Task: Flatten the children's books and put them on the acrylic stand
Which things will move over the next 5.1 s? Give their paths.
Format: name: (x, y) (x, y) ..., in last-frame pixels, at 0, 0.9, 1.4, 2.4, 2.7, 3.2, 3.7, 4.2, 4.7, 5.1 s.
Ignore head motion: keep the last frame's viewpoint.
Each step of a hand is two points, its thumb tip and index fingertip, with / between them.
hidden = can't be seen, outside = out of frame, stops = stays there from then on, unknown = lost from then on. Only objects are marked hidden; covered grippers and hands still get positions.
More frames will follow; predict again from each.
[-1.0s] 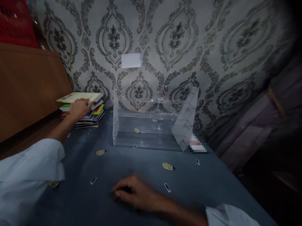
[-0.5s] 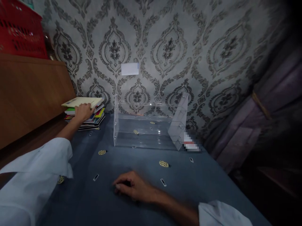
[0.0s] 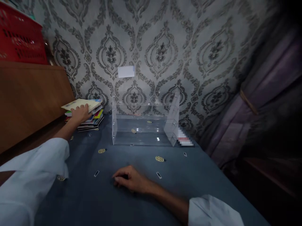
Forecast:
cream and green children's book: (82, 105) (84, 116) (89, 145) (88, 146) (88, 152) (89, 165) (106, 184) (147, 183) stops
left hand: (91, 114)/(87, 107) (79, 134)/(87, 124) (77, 167)/(86, 154) (88, 141)/(88, 136) (89, 146)/(89, 139) (91, 157)/(92, 147) (108, 173)/(110, 159) (147, 171)/(145, 158) stops
right hand: (114, 180)/(110, 182) (114, 180)/(110, 181) (115, 179)/(110, 181) (117, 179)/(112, 177) (122, 179)/(118, 178) (137, 169)/(135, 158) (162, 164)/(160, 155) (163, 163)/(160, 159) (161, 166)/(158, 160) (161, 166)/(159, 161)

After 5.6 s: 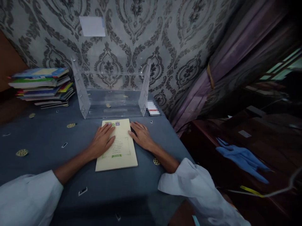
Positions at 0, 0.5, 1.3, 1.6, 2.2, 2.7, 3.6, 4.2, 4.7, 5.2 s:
left hand: (114, 137)/(115, 128) (114, 137)/(114, 128) (114, 137)/(116, 127) (114, 137)/(116, 128) (118, 136)/(121, 127) (123, 136)/(126, 126) (123, 136)/(127, 126) (127, 148)/(135, 140) (127, 164)/(139, 151) (126, 171)/(139, 155)
right hand: (129, 131)/(128, 124) (129, 132)/(128, 125) (115, 128)/(107, 123) (123, 125)/(117, 121) (127, 119)/(123, 118) (127, 119)/(123, 117) (128, 117)/(123, 116) (127, 118)/(122, 118) (126, 120)/(122, 119) (126, 122)/(121, 120)

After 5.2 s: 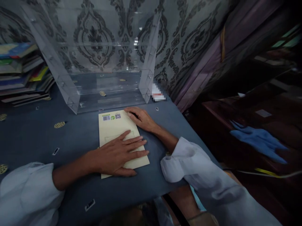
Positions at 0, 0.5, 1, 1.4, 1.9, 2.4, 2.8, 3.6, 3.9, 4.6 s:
cream and green children's book: (121, 142) (121, 142) (122, 142) (121, 142) (121, 141) (121, 139) (121, 139) (121, 140) (117, 146) (113, 153)
left hand: (137, 175)/(149, 153) (137, 171)/(146, 145) (118, 127)/(120, 112) (118, 128)/(120, 112) (118, 127)/(120, 114) (137, 166)/(144, 144) (140, 173)/(150, 153) (140, 174)/(149, 152) (148, 178)/(148, 152) (130, 204)/(146, 164)
right hand: (127, 114)/(122, 111) (128, 113)/(122, 111) (129, 113)/(122, 111) (128, 121)/(121, 116) (130, 120)/(125, 114) (132, 118)/(125, 114) (132, 121)/(124, 117) (137, 134)/(127, 130) (131, 139)/(121, 135) (117, 135)/(106, 135)

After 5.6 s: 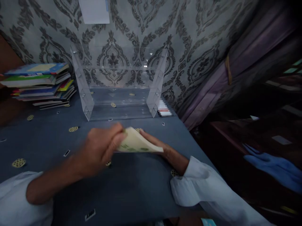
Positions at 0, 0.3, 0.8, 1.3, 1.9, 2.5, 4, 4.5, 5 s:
cream and green children's book: (134, 141) (113, 119) (120, 150) (120, 155) (120, 156) (120, 156) (121, 143) stops
left hand: (125, 132)/(120, 144) (98, 87)/(95, 109) (107, 119)/(105, 116) (104, 129)/(105, 128) (121, 137)/(125, 128) (131, 138)/(136, 129) (134, 174)/(145, 162) (132, 173)/(147, 166) (131, 174)/(147, 167)
right hand: (138, 126)/(123, 142) (144, 132)/(128, 129) (137, 141)/(140, 144) (134, 132)/(138, 137) (136, 130)/(136, 135) (137, 128)/(137, 133) (136, 131)/(132, 130) (117, 143)/(110, 139) (112, 133)/(107, 125)

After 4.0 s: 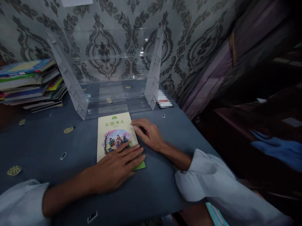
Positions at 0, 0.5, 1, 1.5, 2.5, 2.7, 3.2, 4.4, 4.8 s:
cream and green children's book: (118, 141) (117, 140) (117, 141) (119, 143) (119, 145) (120, 150) stops
left hand: (135, 172)/(145, 158) (132, 171)/(148, 163) (132, 172)/(148, 164) (137, 178)/(145, 162) (111, 132)/(108, 121) (112, 136)/(109, 124) (114, 138)/(110, 124) (120, 134)/(119, 122) (124, 133)/(123, 121)
right hand: (134, 127)/(129, 126) (115, 142)/(108, 137) (109, 131)/(104, 123) (118, 128)/(114, 121) (122, 127)/(117, 120) (121, 131)/(118, 123) (122, 132)/(118, 124) stops

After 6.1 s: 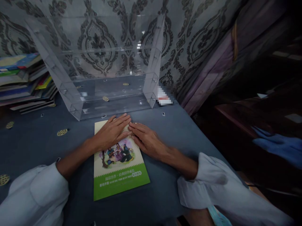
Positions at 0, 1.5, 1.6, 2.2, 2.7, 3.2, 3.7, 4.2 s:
cream and green children's book: (119, 156) (118, 152) (119, 152) (118, 149) (117, 146) (117, 147) (117, 145) (115, 144)
left hand: (131, 133)/(132, 120) (129, 136)/(132, 123) (129, 136)/(132, 123) (128, 134)/(134, 123) (128, 133)/(133, 122) (128, 133)/(133, 123) (128, 131)/(132, 121) (127, 137)/(134, 128)
right hand: (132, 136)/(125, 130) (133, 139)/(126, 133) (133, 142)/(126, 135) (132, 150)/(127, 136) (132, 149)/(127, 134) (134, 152)/(127, 138) (133, 154)/(126, 138) (136, 154)/(127, 139)

